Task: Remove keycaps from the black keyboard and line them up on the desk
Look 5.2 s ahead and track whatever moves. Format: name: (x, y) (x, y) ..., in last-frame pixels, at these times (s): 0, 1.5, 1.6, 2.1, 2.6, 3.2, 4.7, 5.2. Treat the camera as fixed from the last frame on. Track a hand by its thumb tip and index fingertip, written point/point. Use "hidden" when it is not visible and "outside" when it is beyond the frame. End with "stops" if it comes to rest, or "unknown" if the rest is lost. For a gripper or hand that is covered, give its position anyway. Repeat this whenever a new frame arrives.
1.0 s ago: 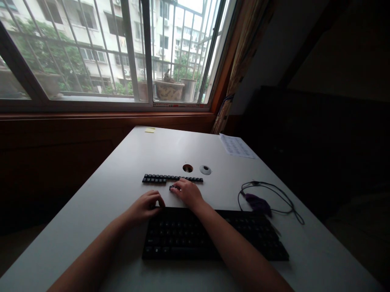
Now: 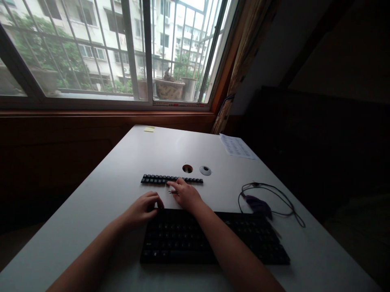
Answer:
wire keycap puller: (172, 193) (170, 192) (170, 192) (170, 193) (171, 192) (171, 192) (196, 210) (200, 208)
right hand: (174, 194)/(169, 182) (172, 195)/(166, 178) (172, 195)/(166, 179) (171, 195)/(165, 180) (174, 194)/(169, 178) (174, 194)/(169, 180) (190, 203)/(193, 215) (198, 196)/(207, 213)

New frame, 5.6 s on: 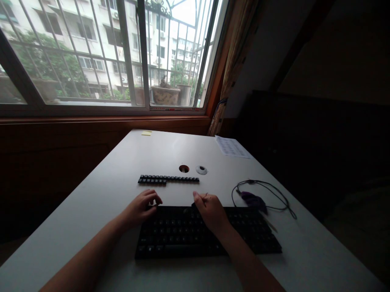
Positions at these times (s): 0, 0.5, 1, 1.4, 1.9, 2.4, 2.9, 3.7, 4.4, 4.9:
wire keycap puller: (194, 204) (188, 205) (183, 205) (184, 205) (198, 202) (189, 216) (186, 223) (184, 190) (179, 190) (176, 189)
black keycap: (185, 214) (175, 208) (168, 207) (167, 208) (164, 202) (170, 205) (171, 208) (175, 188) (170, 185) (170, 185)
left hand: (156, 206)/(161, 206) (170, 216)/(174, 202) (169, 211)/(171, 203) (166, 210)/(169, 201) (164, 205)/(165, 198) (166, 209)/(168, 201) (170, 214)/(167, 207) (151, 210)/(152, 209) (149, 206)/(149, 206) (150, 206)/(149, 206)
right hand: (194, 193)/(202, 210) (190, 196)/(196, 213) (187, 198)/(188, 214) (189, 197)/(189, 213) (198, 193)/(192, 198) (181, 205)/(177, 202) (174, 214)/(172, 207) (178, 190)/(177, 188) (173, 187)/(172, 183) (176, 189)/(170, 184)

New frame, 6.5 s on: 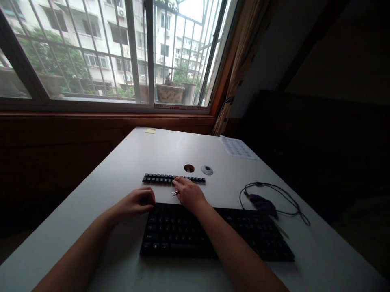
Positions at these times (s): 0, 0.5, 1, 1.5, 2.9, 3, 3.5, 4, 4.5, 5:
wire keycap puller: (176, 193) (176, 193) (178, 190) (198, 184) (208, 206) (204, 210) (208, 208) (208, 204) stops
right hand: (178, 191)/(172, 181) (178, 192)/(172, 181) (177, 188)/(172, 179) (202, 170)/(195, 178) (202, 199)/(209, 213) (198, 203)/(204, 216) (201, 201)/(206, 215) (205, 196)/(209, 210) (207, 194)/(216, 210) (207, 194)/(216, 211)

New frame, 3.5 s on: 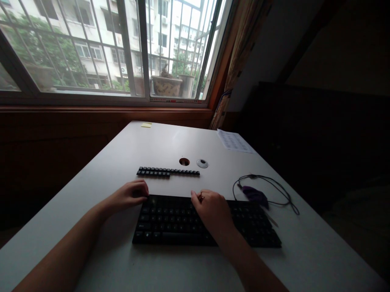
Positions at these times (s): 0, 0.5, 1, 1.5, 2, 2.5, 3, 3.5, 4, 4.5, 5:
wire keycap puller: (200, 199) (200, 195) (199, 196) (199, 195) (185, 199) (182, 200) stops
black keycap: hidden hidden hidden (189, 205) (170, 203) (167, 202) (167, 202) stops
left hand: (147, 198)/(146, 198) (147, 198)/(146, 198) (147, 198)/(146, 198) (149, 195)/(149, 195) (168, 209)/(170, 199) (166, 206)/(166, 202) (167, 205)/(168, 195) (168, 204)/(166, 199) (167, 201)/(168, 199) stops
right hand: (193, 193)/(198, 206) (198, 188)/(201, 201) (199, 186)/(208, 201) (199, 185)/(208, 202) (188, 191)/(192, 210) (184, 194)/(188, 212) (184, 194)/(186, 212) stops

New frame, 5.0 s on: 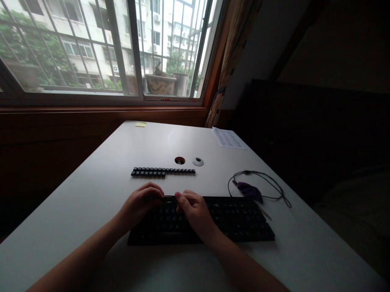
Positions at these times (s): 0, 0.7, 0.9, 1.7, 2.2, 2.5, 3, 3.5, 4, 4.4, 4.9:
wire keycap puller: (175, 199) (176, 199) (181, 199) (183, 219) (193, 198) (190, 186) (183, 184) (177, 183) (172, 181) stops
black keycap: (162, 199) (162, 199) (161, 195) (165, 203) (180, 190) (179, 182) (170, 178) (169, 178) stops
left hand: (161, 200)/(163, 199) (159, 202)/(160, 201) (159, 197)/(159, 193) (163, 207)/(162, 203) (157, 203)/(157, 202) (152, 202)/(151, 203) (150, 201)/(147, 202) stops
right hand: (178, 194)/(180, 212) (180, 194)/(184, 212) (184, 192)/(186, 207) (170, 211)/(167, 202) (183, 195)/(181, 188) (182, 185)/(180, 180) (171, 179)/(172, 176) (174, 178)/(172, 175) (173, 182)/(169, 177) (173, 181)/(168, 174) (173, 181)/(168, 173)

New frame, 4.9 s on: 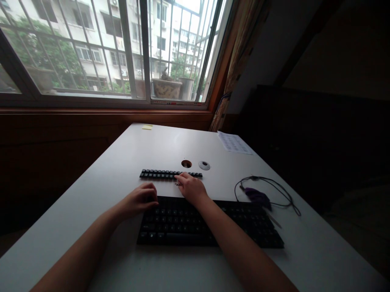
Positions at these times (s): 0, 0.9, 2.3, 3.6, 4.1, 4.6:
wire keycap puller: (179, 185) (197, 174) (212, 199) (208, 199) (208, 200) (203, 202)
black keycap: hidden hidden hidden (198, 209) (198, 209) (188, 209)
left hand: (159, 203)/(156, 204) (158, 203)/(155, 204) (156, 203)/(154, 204) (157, 203)/(153, 205) (157, 202)/(154, 204) (167, 206)/(171, 203)
right hand: (180, 184)/(175, 176) (196, 167)/(192, 165) (208, 192)/(213, 207) (210, 189)/(217, 205) (209, 191)/(217, 207) (206, 193)/(211, 211)

